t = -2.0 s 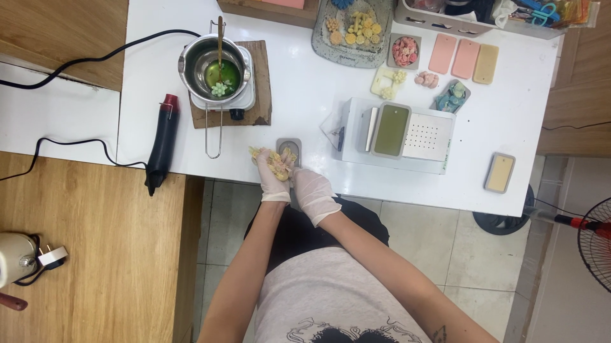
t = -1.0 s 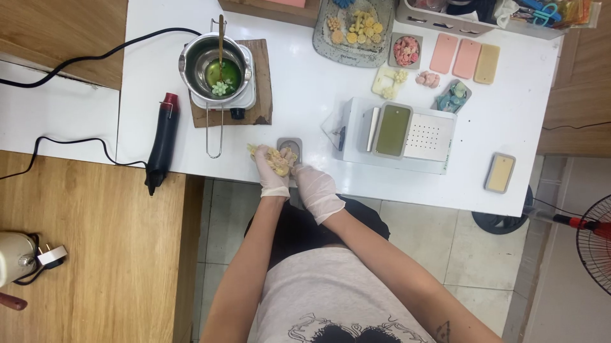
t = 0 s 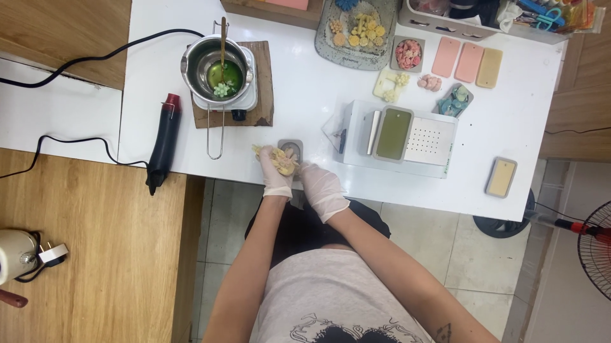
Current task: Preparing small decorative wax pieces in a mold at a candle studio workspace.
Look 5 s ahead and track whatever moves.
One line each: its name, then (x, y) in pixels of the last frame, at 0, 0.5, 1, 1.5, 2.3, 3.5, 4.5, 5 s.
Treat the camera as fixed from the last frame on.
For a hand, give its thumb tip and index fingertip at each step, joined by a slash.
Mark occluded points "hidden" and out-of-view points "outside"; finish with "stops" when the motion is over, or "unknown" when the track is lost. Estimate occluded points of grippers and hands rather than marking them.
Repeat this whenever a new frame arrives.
left hand: (267, 147)/(277, 144) (264, 150)/(274, 146) (263, 148)/(275, 147) (264, 151)/(271, 145) (251, 147)/(276, 143) (259, 143)/(279, 136) (256, 148)/(275, 141) (280, 153)/(267, 142)
right hand: (307, 173)/(307, 172) (304, 170)/(305, 168) (302, 171)/(301, 166) (307, 165)/(308, 166) (300, 166)/(302, 163) (296, 167)/(301, 164) (302, 171)/(299, 158) (305, 180)/(305, 162)

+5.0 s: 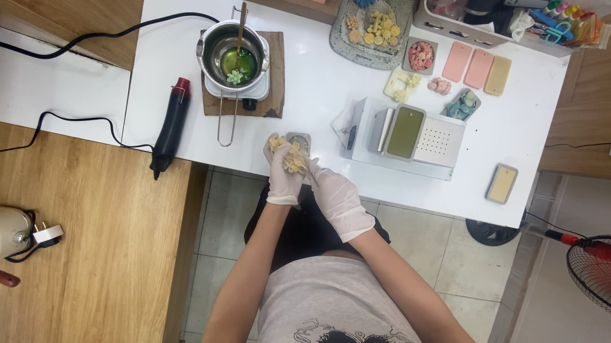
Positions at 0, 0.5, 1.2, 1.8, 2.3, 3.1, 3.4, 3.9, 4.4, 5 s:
yellow and pink floral wax piece: (289, 155) (287, 152) (287, 151) (293, 151) (285, 159) (276, 158) (280, 158) stops
left hand: (287, 148)/(274, 136) (297, 153)/(275, 137) (299, 155)/(277, 137) (308, 157)/(287, 138) (291, 161)/(273, 142) (280, 157)/(259, 145) (287, 159)/(266, 143) (292, 161)/(271, 142) (284, 158)/(264, 143) (282, 158)/(265, 144)

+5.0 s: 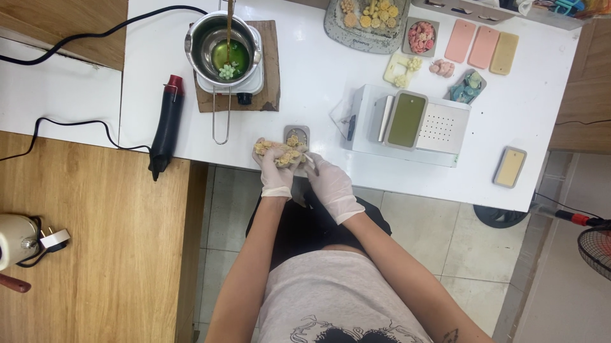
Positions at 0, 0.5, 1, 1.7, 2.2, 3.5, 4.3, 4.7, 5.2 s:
small knife with wooden handle: (309, 161) (320, 151) (317, 146) (246, 43) (308, 155) (306, 131) (321, 139) (316, 128) (244, 46)
left hand: (278, 154)/(261, 140) (277, 151)/(272, 132) (277, 150)/(268, 126) (277, 157)/(266, 138) (272, 155)/(272, 142) (272, 162)/(264, 144) (276, 162)/(269, 143) (278, 156)/(273, 145) (276, 156)/(274, 140)
right hand: (306, 170)/(305, 150) (306, 157)/(307, 147) (300, 157)/(310, 151) (237, 52)/(238, 52) (299, 165)/(293, 151) (302, 145)/(308, 130) (309, 146)/(309, 145) (303, 136)/(303, 135) (230, 59)/(239, 62)

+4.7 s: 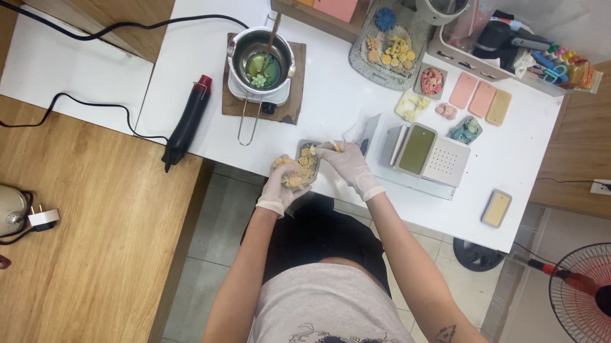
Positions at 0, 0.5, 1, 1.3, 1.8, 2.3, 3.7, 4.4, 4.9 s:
yellow and pink floral wax piece: (293, 171) (294, 171) (290, 163) (293, 164) (293, 159) (294, 157) (290, 166) stops
small knife with wooden handle: (331, 147) (282, 65) (324, 140) (319, 174) (313, 167) (318, 163) (266, 55) (329, 125) (319, 154)
left hand: (291, 168)/(285, 158) (290, 167)/(288, 153) (263, 147)/(289, 147) (269, 148)/(291, 145) (297, 158)/(282, 148) (299, 155)/(282, 145) (293, 166)/(281, 153) (284, 166)/(273, 153) (287, 163)/(278, 153)
right hand: (319, 152)/(318, 151) (269, 74)/(274, 77) (320, 133)/(321, 143) (319, 174)/(320, 180) (309, 168)/(303, 171) (314, 161)/(310, 164) (261, 58)/(272, 68) (319, 125)/(316, 132) (311, 156)/(311, 162)

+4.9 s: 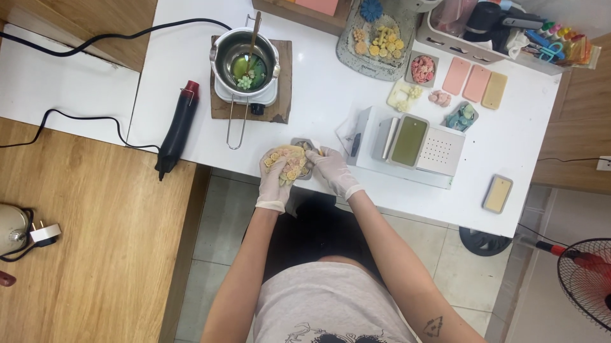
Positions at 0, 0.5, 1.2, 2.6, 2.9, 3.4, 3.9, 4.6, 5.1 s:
yellow and pink floral wax piece: (285, 162) (282, 163) (281, 162) (270, 160) (274, 158) (281, 165) (275, 151) (278, 150) (281, 148)
small knife with wooden handle: (316, 149) (316, 154) (313, 152) (301, 168) (307, 166) (313, 169) (306, 171) (300, 174) (286, 172)
left hand: (283, 159)/(274, 150) (281, 160)/(270, 150) (280, 161)/(266, 148) (259, 139)/(282, 141) (252, 132)/(284, 136) (262, 145)/(286, 142) (256, 127)/(285, 128) (264, 129)/(292, 130) (263, 121)/(293, 129)
right hand: (307, 151)/(308, 157) (306, 156)/(306, 162) (300, 159)/(302, 162) (295, 162)/(290, 165) (299, 167)/(295, 163) (311, 171)/(313, 164) (303, 173)/(302, 168) (299, 175)/(299, 177) (286, 174)/(284, 182)

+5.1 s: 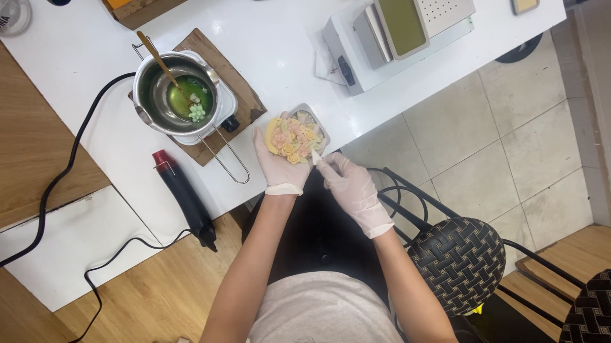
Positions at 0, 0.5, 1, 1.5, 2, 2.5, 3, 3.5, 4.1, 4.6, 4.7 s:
yellow and pink floral wax piece: (291, 138) (291, 137) (287, 132) (288, 127) (287, 135) (288, 127) (288, 123) (289, 125) (284, 134) (282, 141) (280, 140)
small knife with wooden handle: (317, 159) (303, 167) (298, 147) (292, 145) (294, 141) (296, 140) (298, 134) (300, 132) (312, 119) (322, 106) (322, 105)
left hand: (255, 128)/(286, 111) (274, 121)/(289, 115) (282, 121)/(278, 121) (289, 119)/(278, 115) (279, 113)/(298, 118) (285, 111)/(300, 111) (287, 108)/(287, 111) (288, 109)/(305, 118) (264, 105)/(295, 108) (252, 120)/(290, 120) (246, 121)/(285, 118)
right hand: (320, 163)/(321, 170) (307, 171)/(308, 177) (296, 157)/(305, 145) (295, 150)/(302, 149) (291, 153)/(290, 122) (293, 148)/(296, 132) (295, 143)/(299, 127) (297, 141)/(297, 128) (307, 125)/(303, 119) (315, 111)/(311, 117) (314, 111)/(310, 118)

